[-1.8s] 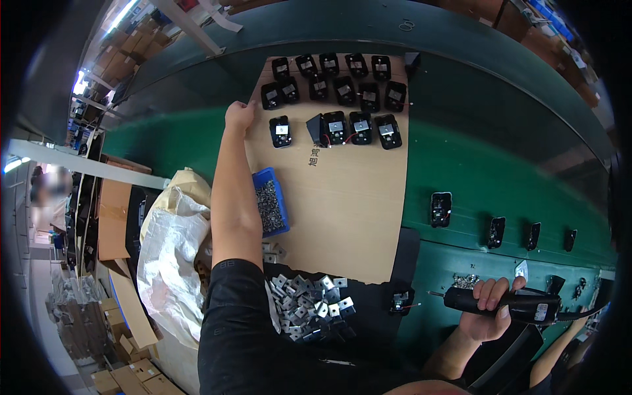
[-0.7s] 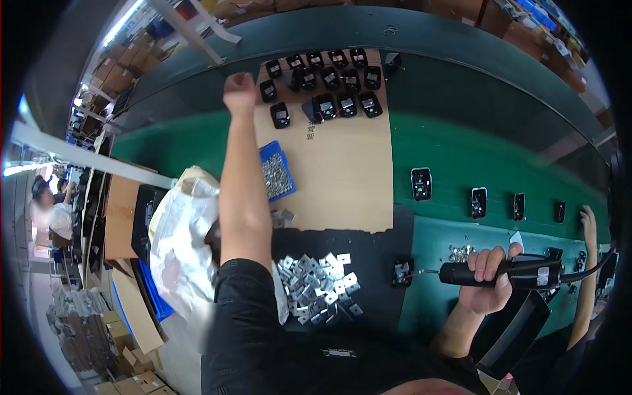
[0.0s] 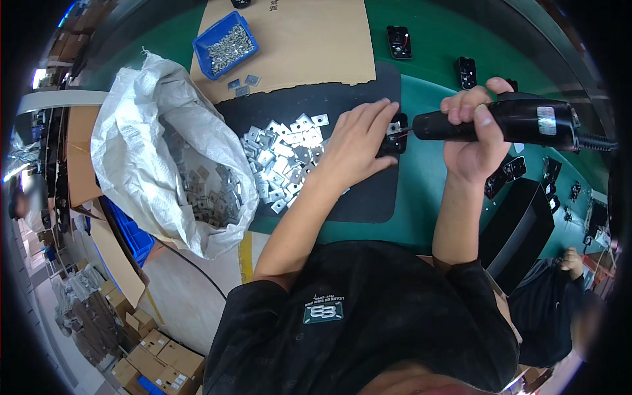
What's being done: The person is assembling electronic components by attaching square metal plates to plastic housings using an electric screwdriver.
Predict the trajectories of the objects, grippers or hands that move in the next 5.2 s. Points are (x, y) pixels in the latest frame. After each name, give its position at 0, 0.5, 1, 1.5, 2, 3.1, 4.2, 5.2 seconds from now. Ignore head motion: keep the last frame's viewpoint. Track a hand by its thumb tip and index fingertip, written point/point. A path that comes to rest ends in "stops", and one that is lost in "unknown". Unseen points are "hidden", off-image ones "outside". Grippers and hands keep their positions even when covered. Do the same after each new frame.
black electric screwdriver: (499, 121) (481, 110) (476, 111) (473, 107) (526, 132) (518, 118) (519, 131) (507, 105)
black plastic housing: (395, 134) (397, 131) (397, 132) (398, 132) (388, 115) outside stops
black plastic housing: (399, 42) (399, 42) (399, 42) (399, 42) (399, 42) (381, 41) (386, 125) (386, 125)
left hand: (391, 159)/(396, 106) (399, 149)/(400, 109) (400, 153)/(399, 111) (402, 150)/(401, 109) (391, 132)/(393, 87) (379, 64)/(386, 24) (306, 125)/(308, 111) (377, 121)/(372, 113)
right hand: (481, 113)/(490, 78) (461, 103)/(472, 73) (459, 105)/(470, 72) (437, 102)/(460, 84) (525, 133)/(534, 89) (498, 107)/(506, 85) (525, 125)/(527, 88) (488, 91)/(494, 76)

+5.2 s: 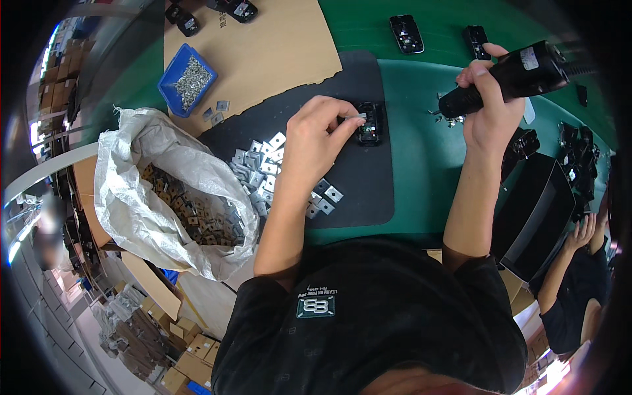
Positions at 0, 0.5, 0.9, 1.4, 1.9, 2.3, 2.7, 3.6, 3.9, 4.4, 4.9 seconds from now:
black electric screwdriver: (504, 81) (512, 92) (520, 111) (519, 155) (519, 167) (514, 164) (504, 151) (473, 108) (467, 103) (468, 114) (487, 102)
black plastic housing: (368, 123) (368, 123) (373, 122) (372, 112) (372, 112) (372, 112) (372, 112) (375, 124) (375, 121) (374, 124) outside
square metal plate: (359, 118) (371, 121) (374, 116) (373, 115) (371, 114) (371, 114) (371, 114) (376, 117) (376, 115) (376, 117) outside
left hand: (357, 123)/(350, 116) (360, 123)/(359, 114) (368, 118)/(369, 96) (402, 159)/(401, 137) (398, 160)/(404, 147) (401, 162)/(404, 145) (395, 155)/(393, 144) (381, 148)/(382, 101) (380, 145)/(382, 95) (385, 146)/(382, 94) (313, 16)/outside
right hand: (477, 68)/(483, 46) (493, 77)/(497, 49) (513, 99)/(510, 53) (555, 187)/(558, 87) (562, 225)/(573, 129) (558, 221)/(568, 124) (544, 199)/(551, 105) (452, 104)/(462, 58) (433, 97)/(449, 68) (437, 112)/(462, 84) (462, 89)/(476, 60)

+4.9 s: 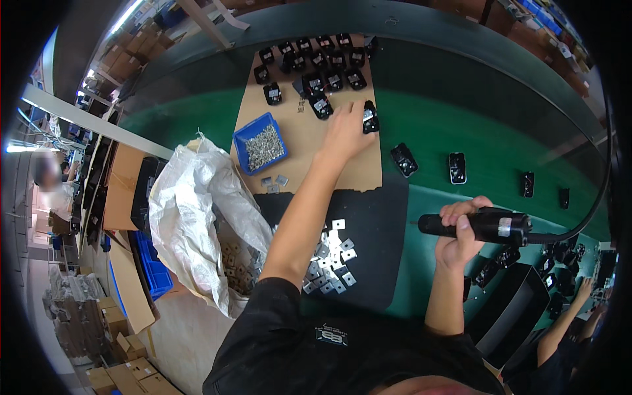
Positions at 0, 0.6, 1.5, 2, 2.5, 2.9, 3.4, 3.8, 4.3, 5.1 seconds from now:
black electric screwdriver: (476, 226) (463, 221) (466, 213) (465, 212) (464, 206) (467, 209) (468, 208) (472, 215) (500, 226) (494, 243)
black plastic housing: (369, 117) (357, 103) (357, 103) (357, 103) (357, 103) (357, 103) (357, 103) hidden hidden hidden
black plastic housing: (404, 159) (404, 159) (404, 159) (404, 159) (404, 159) (404, 159) (401, 160) (373, 213) stops
black plastic housing: (373, 46) (373, 46) (297, 44) (261, 48) (248, 106) (248, 108) stops
square metal plate: (368, 116) (356, 102) (356, 102) (356, 102) (356, 102) (356, 102) (356, 102) hidden hidden hidden
left hand: (373, 134)/(363, 100) (370, 81)/(364, 61) (368, 56)/(372, 42) (261, 59)/(256, 37) (247, 123)/(237, 96) (336, 92)/(322, 65) (397, 173)/(401, 140) (372, 237)/(374, 190) (333, 236)/(328, 219) (369, 216)/(363, 209)
right hand: (461, 218)/(476, 197) (438, 212)/(459, 198) (444, 208)/(459, 193) (449, 205)/(464, 187) (436, 203)/(453, 184) (438, 206)/(453, 187) (444, 200)/(458, 183) (452, 205)/(465, 187) (487, 215)/(501, 197) (497, 240)/(506, 211)

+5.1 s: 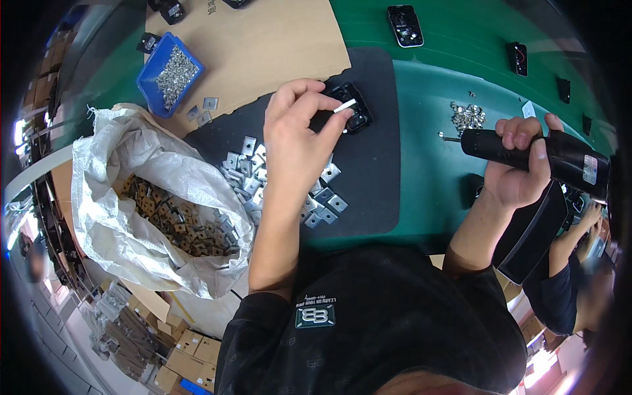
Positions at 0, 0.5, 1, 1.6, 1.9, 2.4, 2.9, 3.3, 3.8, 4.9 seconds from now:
black electric screwdriver: (535, 155) (531, 159) (522, 180) (511, 184) (500, 164) (463, 106) (446, 107) (475, 124) (530, 147) (506, 158)
black plastic housing: (350, 109) (346, 109) (346, 106) (346, 106) (346, 106) (349, 118) (350, 116) (349, 114) (262, 8) hidden
black plastic housing: (405, 26) (405, 26) (405, 26) (405, 26) (405, 26) (405, 26) (405, 26) (405, 26) (405, 26) (357, 114)
square metal plate: (345, 106) (350, 102) (345, 103) (345, 103) (345, 103) (355, 109) (355, 109) (351, 108) (260, 7) hidden
left hand: (343, 114)/(331, 106) (343, 103)/(336, 86) (400, 171)/(402, 142) (398, 176)/(390, 166) (372, 162)/(359, 93) (363, 142)/(355, 87) (365, 141)/(356, 88) (361, 139)/(353, 89) (276, 23)/outside (358, 136)/(367, 80)
right hand: (541, 153)/(547, 112) (540, 164)/(544, 113) (560, 221)/(572, 156) (553, 230)/(571, 151) (529, 196)/(536, 124) (468, 108)/(475, 52) (418, 105)/(449, 70) (484, 131)/(500, 74) (521, 131)/(534, 109) (517, 159)/(521, 116)

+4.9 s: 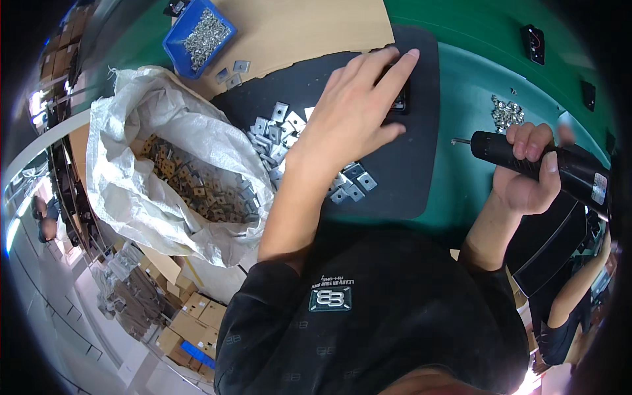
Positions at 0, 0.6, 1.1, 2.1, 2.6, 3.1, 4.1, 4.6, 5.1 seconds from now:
black electric screwdriver: (542, 164) (537, 169) (545, 179) (553, 182) (545, 199) (532, 213) (530, 178) (527, 121) (516, 109)
black plastic housing: (397, 91) (395, 88) (395, 88) (395, 88) (399, 86) (399, 86) (399, 86) (406, 100) (410, 104)
square metal plate: hidden (334, 139) (343, 130) (397, 83) (398, 82) (398, 82) (398, 82) (408, 90) (409, 96)
left hand: (396, 115)/(411, 58) (335, 145)/(337, 129) (336, 135)/(342, 125) (384, 81)/(378, 54) (426, 178)/(428, 150) (421, 183)/(417, 170) (420, 169)/(427, 136) (400, 128)/(410, 65) (402, 130)/(415, 73)
right hand: (553, 167)/(561, 124) (527, 163)/(539, 122) (529, 169)/(545, 135) (537, 174)/(548, 134) (569, 236)/(585, 176) (562, 260)/(584, 198) (563, 219)/(582, 140) (557, 138)/(574, 73) (530, 114)/(548, 61)

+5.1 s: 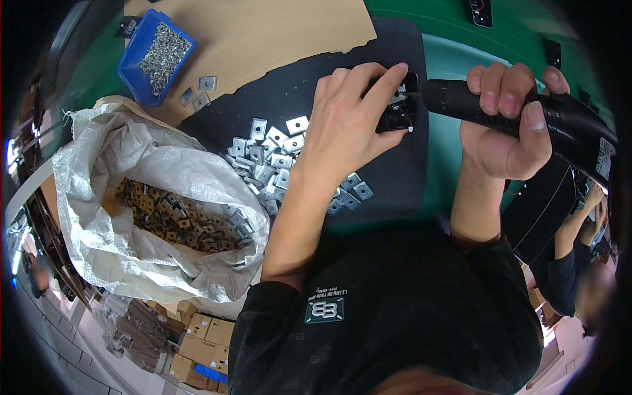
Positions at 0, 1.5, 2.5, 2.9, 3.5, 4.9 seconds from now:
black electric screwdriver: (521, 113) (528, 145) (540, 162) (544, 169) (539, 169) (576, 126)
black plastic housing: (399, 103) outside outside outside stops
black plastic housing: (481, 11) (481, 11) (481, 11) (481, 11) outside (350, 115)
square metal plate: (398, 94) outside outside outside stops
square metal plate: hidden hidden (295, 120) (316, 101) outside hidden
left hand: (392, 130)/(404, 70) outside (294, 132)/(289, 108) (316, 113)/(304, 109) outside (367, 111)/(375, 86)
right hand: (537, 118)/(554, 65) (517, 136)/(534, 110) (531, 151)/(550, 121) (523, 158)/(542, 126) (508, 154)/(538, 133) (568, 94)/(585, 100)

